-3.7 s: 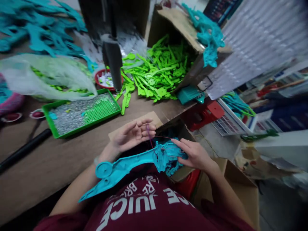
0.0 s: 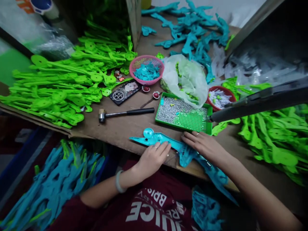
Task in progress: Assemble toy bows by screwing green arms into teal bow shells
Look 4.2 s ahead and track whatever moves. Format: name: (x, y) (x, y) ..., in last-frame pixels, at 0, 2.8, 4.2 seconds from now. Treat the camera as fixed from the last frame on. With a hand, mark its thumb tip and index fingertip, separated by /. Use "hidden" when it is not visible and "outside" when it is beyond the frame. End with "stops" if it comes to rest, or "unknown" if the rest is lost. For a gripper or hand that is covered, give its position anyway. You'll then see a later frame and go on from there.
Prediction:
teal bow shell: (186, 153) (178, 148) (178, 148)
green bow arm: hidden outside (167, 145)
left hand: (167, 154)/(171, 145) outside (183, 154)/(173, 153)
right hand: (192, 141)/(184, 140) (229, 154)/(229, 149) (183, 168)/(181, 165)

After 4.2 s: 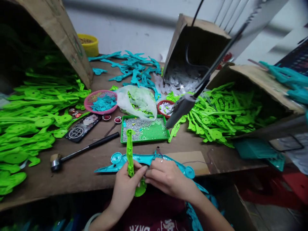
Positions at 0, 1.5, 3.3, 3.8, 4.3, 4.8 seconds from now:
green bow arm: (131, 164) (146, 156) hidden (124, 151) (137, 156) (112, 163)
left hand: (145, 165)/(139, 169) (146, 170)/(144, 155) unknown
right hand: (147, 178)/(148, 176) (147, 165)/(151, 166) (149, 160)/(145, 153) (139, 158)/(139, 163) unknown

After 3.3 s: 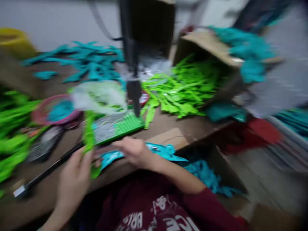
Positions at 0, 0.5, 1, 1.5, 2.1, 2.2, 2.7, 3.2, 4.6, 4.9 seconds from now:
green bow arm: hidden (77, 156) (98, 156) (60, 174) (92, 168) (92, 166) (98, 157) (101, 157) (107, 164) (99, 174)
right hand: (115, 154)/(111, 149) (105, 156)/(109, 161) unknown

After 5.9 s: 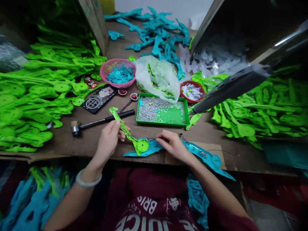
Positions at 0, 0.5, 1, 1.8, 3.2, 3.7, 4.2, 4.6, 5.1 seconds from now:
teal bow shell: (180, 146) (178, 141) (184, 148) (184, 148) (184, 148) (184, 148) (185, 153) (190, 153) (193, 153)
green bow arm: (126, 132) (128, 131) (128, 133) (129, 134) (131, 137) (132, 138) (135, 136) (139, 137) (138, 137)
small black-handled hammer: (101, 121) (101, 121) (99, 116) stops
left hand: (122, 119)/(124, 123) (125, 121)/(127, 126) (125, 123)/(126, 127) (134, 145)/(136, 140) (140, 155)/(141, 147) (147, 157)/(142, 151) (150, 154)/(150, 148) (160, 156)/(159, 151) (161, 156)/(162, 153)
right hand: (157, 139)/(157, 142) (154, 142)/(152, 139) (123, 102)/(134, 104) (145, 152)/(143, 153) (152, 147)/(150, 150) (153, 151)/(151, 152) (161, 150)/(156, 151) (164, 149)/(161, 151) (168, 151)/(163, 153)

